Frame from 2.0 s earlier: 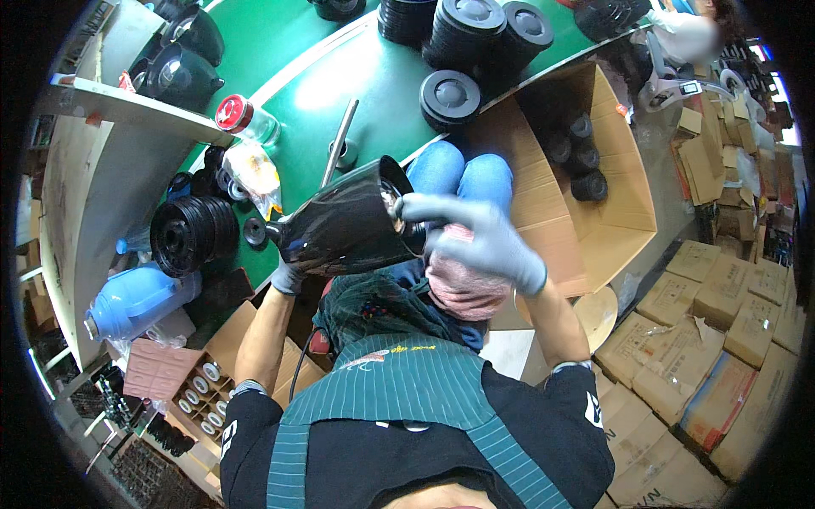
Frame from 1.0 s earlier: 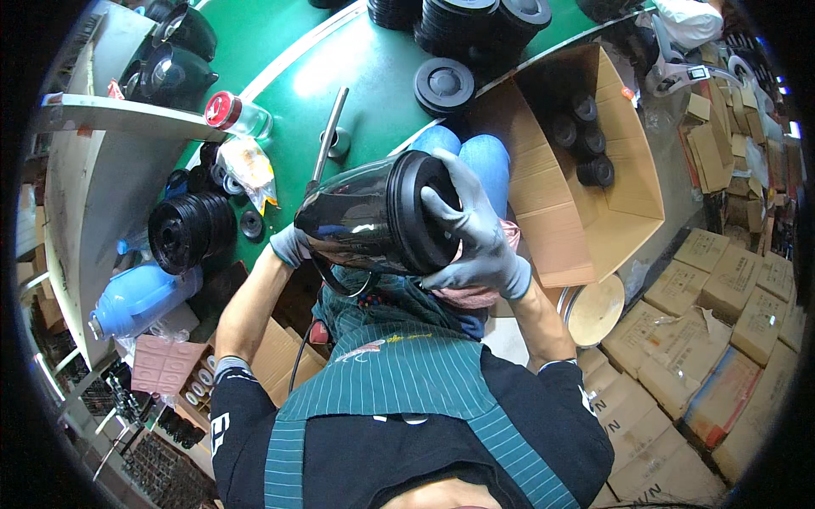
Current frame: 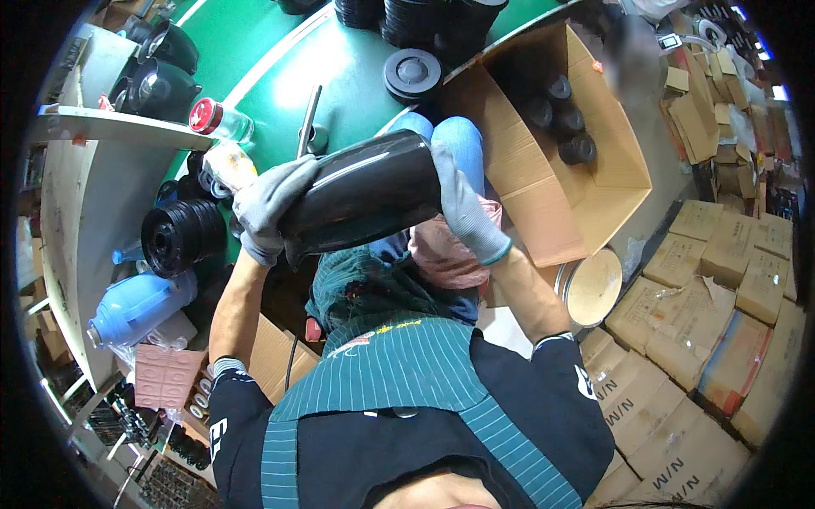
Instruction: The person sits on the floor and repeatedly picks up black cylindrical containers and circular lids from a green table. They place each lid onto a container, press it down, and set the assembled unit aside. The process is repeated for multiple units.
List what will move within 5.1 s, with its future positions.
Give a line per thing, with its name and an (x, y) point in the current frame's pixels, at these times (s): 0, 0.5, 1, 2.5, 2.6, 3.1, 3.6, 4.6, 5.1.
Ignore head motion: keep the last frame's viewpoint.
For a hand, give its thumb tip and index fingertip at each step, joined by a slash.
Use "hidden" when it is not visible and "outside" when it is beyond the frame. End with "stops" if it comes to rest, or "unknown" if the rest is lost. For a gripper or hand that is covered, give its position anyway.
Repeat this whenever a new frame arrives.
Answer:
black thermos jug: (360, 195) (348, 222) (338, 211) (458, 247) (458, 247) (458, 247) (458, 247) (350, 139) (244, 1)
round black lid: (433, 174) (443, 201) (424, 189) (410, 224) (410, 224) (410, 224) (410, 224) (383, 70) hidden
metal T-handle wrench: (311, 131) (311, 131) (311, 131) (436, 188) (427, 186) (428, 226) (434, 215) (303, 125) (303, 125)
left hand: (307, 193)/(309, 160) (299, 208)/(308, 179) (297, 202)/(303, 176) (465, 268)/(473, 181) (480, 275)/(484, 193) (452, 132)/(474, 163) (509, 157)/(493, 189) (326, 200)/(286, 166) outside
right hand: (433, 185)/(434, 139) (438, 174)/(419, 162) (426, 226)/(430, 146) (465, 138)/(439, 134) (427, 150)/(423, 148) (457, 319)/(457, 318) (372, 326)/(357, 300) (440, 114)/(414, 104) (456, 147)/(415, 153)

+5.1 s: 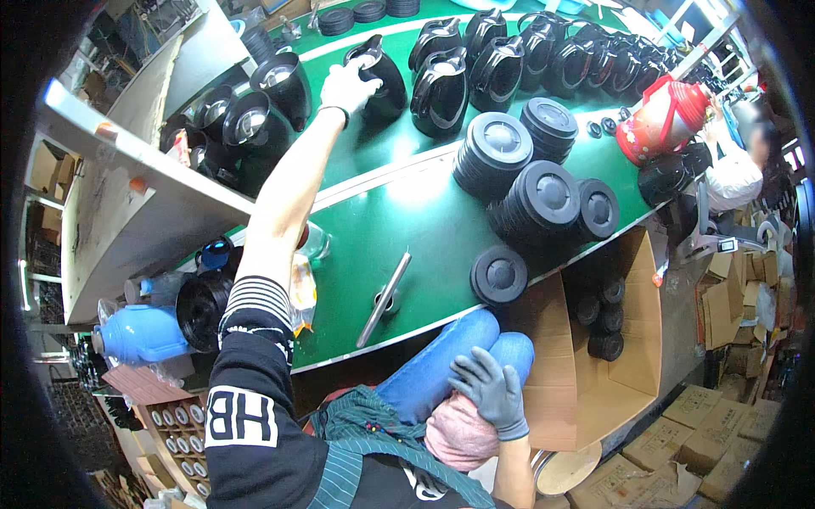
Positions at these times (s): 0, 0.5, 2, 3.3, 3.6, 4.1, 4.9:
black thermos jug: (379, 84) (448, 175) stops
black thermos jug: (283, 87) (291, 64) (363, 334) (381, 392) (390, 393) (398, 403) (437, 422)
round black lid: (499, 274) (499, 274) (503, 268) (449, 451) (460, 427) (470, 443) (506, 468)
left hand: (378, 85)/(369, 60) (293, 74)/(296, 57) (342, 342)/(356, 327) (336, 350)/(345, 334) (346, 368)/(355, 343) (357, 378)/(373, 358) (395, 395)/(407, 366)
right hand: (510, 365)/(473, 349) (505, 367)/(469, 351) (474, 278)/(523, 243) (436, 446)/(480, 379) (470, 409)/(472, 366) (467, 422)/(459, 387) (526, 451)/(527, 394)

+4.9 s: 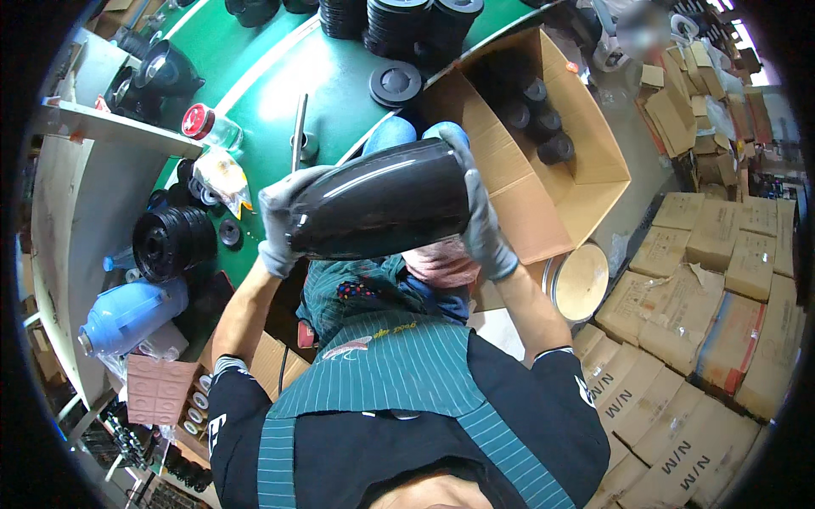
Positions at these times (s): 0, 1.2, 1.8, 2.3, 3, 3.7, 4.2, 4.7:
black thermos jug: (378, 201) (398, 259) (398, 259) (398, 259) (397, 257) (310, 94) (268, 4) (269, 6)
round black lid: (458, 182) (410, 207) (410, 207) (410, 207) (403, 222) (392, 64) hidden hidden
metal T-handle wrench: (301, 137) (391, 188) (400, 198) (434, 229) (308, 126) (291, 134) (278, 141) (278, 141)
left hand: (331, 203)/(329, 170) (481, 252)/(467, 165) (374, 163)/(378, 137) (505, 196)/(500, 214) (296, 142)/(298, 135) (300, 151)/(264, 118) (276, 3)/outside (182, 70)/(174, 59)
right hand: (478, 174)/(449, 130) (371, 132)/(345, 134) (443, 147)/(421, 147) (388, 328)/(412, 314) (408, 270)/(422, 201) (396, 76)/(361, 91) (416, 146)/(382, 160) (400, 148)/(374, 155)

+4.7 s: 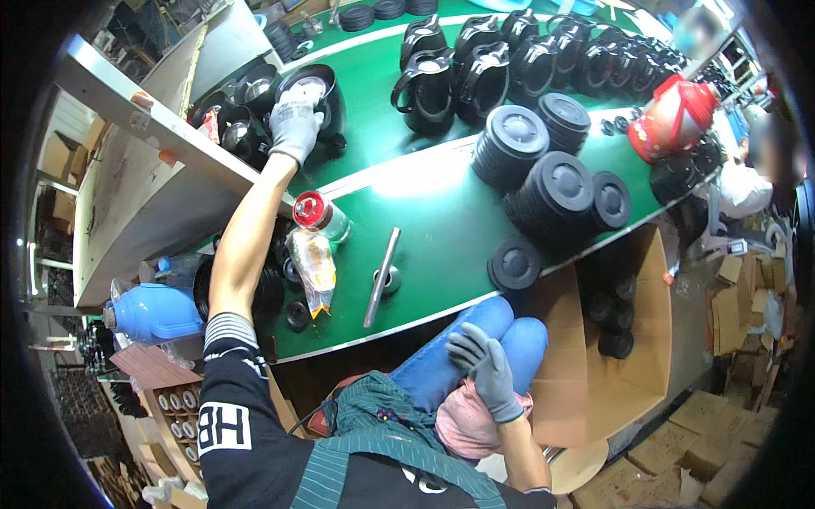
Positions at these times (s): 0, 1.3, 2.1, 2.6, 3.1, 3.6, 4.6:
black thermos jug: (313, 104) (390, 335) (383, 316) (410, 357) (417, 374) (410, 389) (415, 396)
round black lid: (514, 265) (514, 265) (462, 342) (477, 394) (494, 383) (483, 435) (492, 413)
left hand: (319, 119)/(316, 101) (370, 336)/(378, 301) (380, 338)/(393, 314) (368, 336)/(383, 318) (368, 345)/(371, 322) (387, 364)/(400, 343) (374, 367)/(379, 336)
right hand: (492, 342)/(465, 326) (425, 449)/(430, 424) (443, 380)/(482, 304) (447, 435)/(487, 361) (500, 389)/(505, 347) (463, 469)/(494, 385) (504, 437)/(509, 356)

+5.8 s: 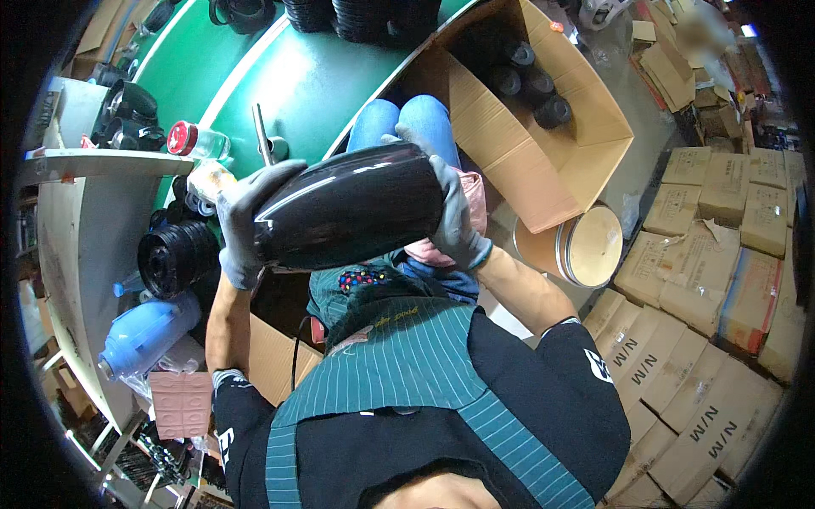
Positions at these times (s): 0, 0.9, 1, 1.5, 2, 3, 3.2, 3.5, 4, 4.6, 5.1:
black thermos jug: (346, 207) (454, 174) (459, 176) (458, 179) (465, 180) (401, 203) (401, 244) stops
round black lid: (433, 188) hidden hidden hidden hidden (405, 165) (392, 211) stops
metal T-handle wrench: (266, 143) (266, 143) (266, 143) (266, 143) (266, 143) (267, 139) (326, 112) (407, 135) (424, 157) (408, 187) (431, 204)
left hand: (297, 203)/(298, 164) (379, 255)/(376, 215) (398, 278)/(392, 248) (451, 273)/(406, 216) (417, 266)/(386, 234) (282, 146)/(265, 139) (323, 136)/(317, 107) (391, 160)/(403, 118) (443, 185)/(423, 118) (412, 120)/(426, 127) (509, 159)/(509, 173)
right hand: (450, 166)/(407, 131) (445, 205)/(479, 159) (450, 203)/(481, 162) (465, 199)/(467, 159) (479, 200)/(448, 173) (437, 141)/(410, 95) (486, 112)/(442, 79) (487, 80)/(429, 84) (424, 121)/(398, 111) (464, 277)/(478, 267) (386, 318)/(391, 295)

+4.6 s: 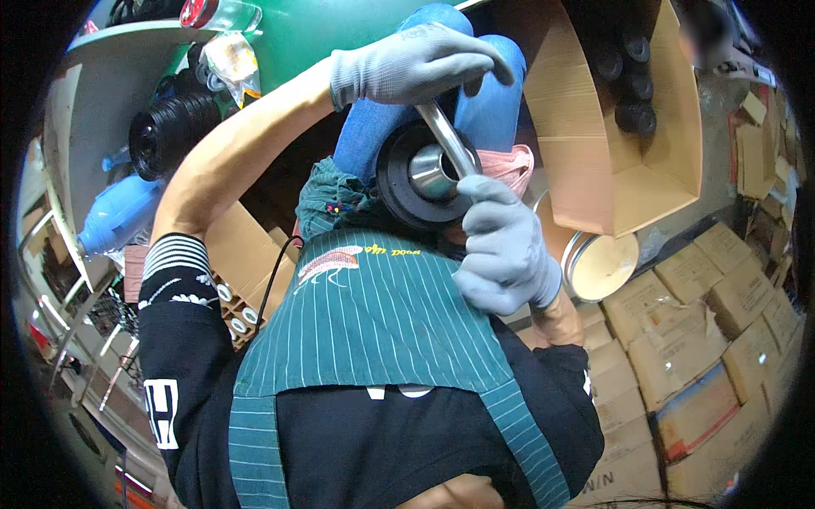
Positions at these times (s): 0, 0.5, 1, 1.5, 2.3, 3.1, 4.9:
metal T-handle wrench: (443, 153) (473, 191) (423, 155) (418, 95) (413, 122) (441, 135) (324, 26)
left hand: (487, 67)/(501, 80) (578, 170)/(569, 179) (411, 118)/(401, 89) (430, 142)/(386, 131) (391, 138)/(374, 140) (402, 99)/(386, 93) unknown
right hand: (460, 283)/(481, 278) (357, 293)/(372, 269) (565, 58)/(467, 5) (566, 45)/outside (484, 79)/(499, 107) (521, 214)/(518, 135) (444, 19)/(408, 23)

